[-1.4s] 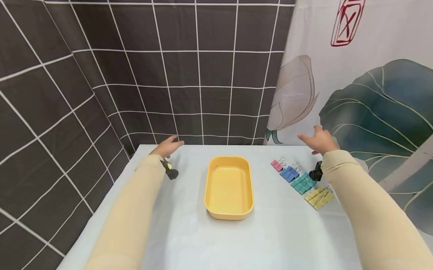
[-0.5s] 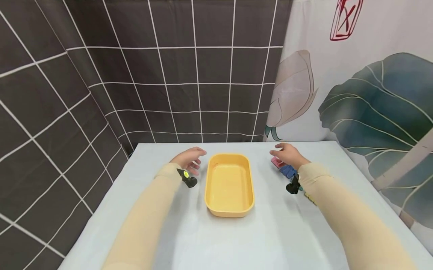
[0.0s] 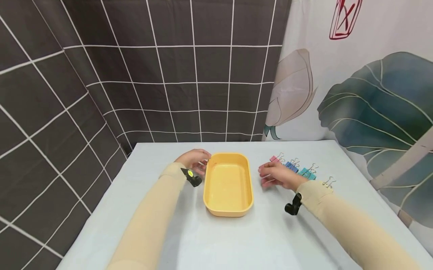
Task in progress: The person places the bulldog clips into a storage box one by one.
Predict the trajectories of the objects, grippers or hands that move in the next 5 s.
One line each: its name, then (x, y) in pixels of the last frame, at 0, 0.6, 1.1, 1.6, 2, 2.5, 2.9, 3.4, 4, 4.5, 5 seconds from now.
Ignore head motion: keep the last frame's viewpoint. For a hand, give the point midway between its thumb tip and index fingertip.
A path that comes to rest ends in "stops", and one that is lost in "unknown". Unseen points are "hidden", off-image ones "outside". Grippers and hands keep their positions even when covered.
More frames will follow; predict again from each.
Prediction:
yellow plastic storage box: (228, 184) (229, 184) (229, 184) (232, 179) (235, 174) (240, 171) stops
left hand: (213, 159) (214, 161) (214, 161) (217, 155) (220, 152) (223, 154) (223, 161) (223, 167) stops
right hand: (262, 171) (253, 191) (253, 190) (255, 182) (259, 175) (263, 172) (264, 172) (264, 171) (265, 171) (279, 152) (287, 139)

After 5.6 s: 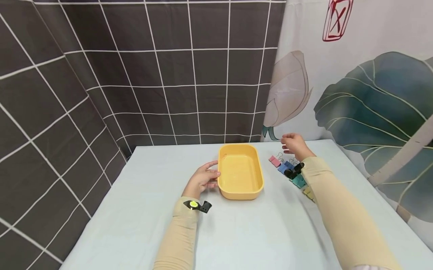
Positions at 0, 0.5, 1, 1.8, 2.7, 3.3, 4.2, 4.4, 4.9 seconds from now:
pink bulldog clip: (275, 161) (275, 161) (275, 161) (275, 161) (275, 156) (269, 152) (253, 156) (250, 159) (242, 167)
right hand: (287, 138) (287, 144) (286, 149) (283, 151) (284, 145) (276, 140) (258, 144) (253, 147) (244, 155)

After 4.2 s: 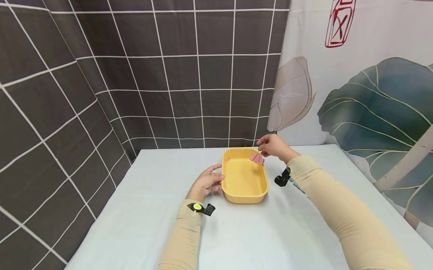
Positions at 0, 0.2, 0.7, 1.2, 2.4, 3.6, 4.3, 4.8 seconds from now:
pink bulldog clip: (257, 159) (254, 162) (246, 170) (240, 178) (235, 188) stops
right hand: (261, 147) (257, 150) (247, 159) (241, 167) (235, 177) (252, 155) (276, 146) (287, 147)

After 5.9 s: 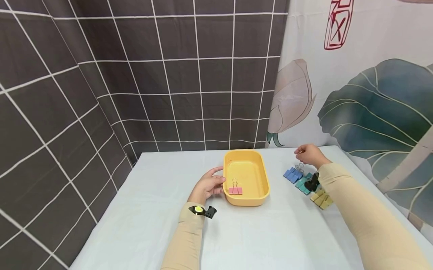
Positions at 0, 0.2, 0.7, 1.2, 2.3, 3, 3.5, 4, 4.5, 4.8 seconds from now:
blue bulldog clip: (296, 173) (296, 173) (296, 172) (297, 172) (300, 163) (289, 154) (271, 155) (258, 158) (248, 164) (243, 167)
right hand: (300, 156) (302, 158) (301, 162) (303, 164) (308, 155) (295, 145) (275, 145) (260, 148) (250, 154) (246, 157)

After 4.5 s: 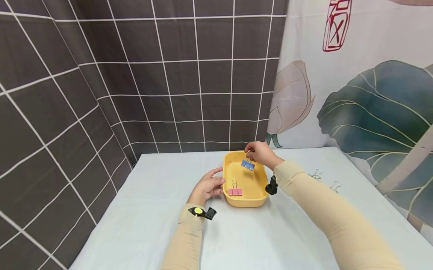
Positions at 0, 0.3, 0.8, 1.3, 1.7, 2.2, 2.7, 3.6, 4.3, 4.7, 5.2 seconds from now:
blue bulldog clip: (248, 165) (243, 168) (238, 174) (236, 179) (235, 182) stops
right hand: (250, 155) (245, 158) (237, 166) (234, 170) (234, 173) (235, 168) (251, 154) (294, 158) (295, 165) stops

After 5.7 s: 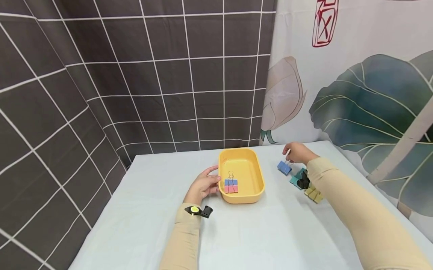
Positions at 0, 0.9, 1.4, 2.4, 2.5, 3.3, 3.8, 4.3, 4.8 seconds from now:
blue bulldog clip: (284, 168) (274, 157) (264, 154) (240, 162) (239, 164) (233, 173) (233, 175) stops
right hand: (290, 158) (279, 146) (267, 142) (241, 152) (240, 154) (234, 163) (232, 165) (239, 153) (269, 141)

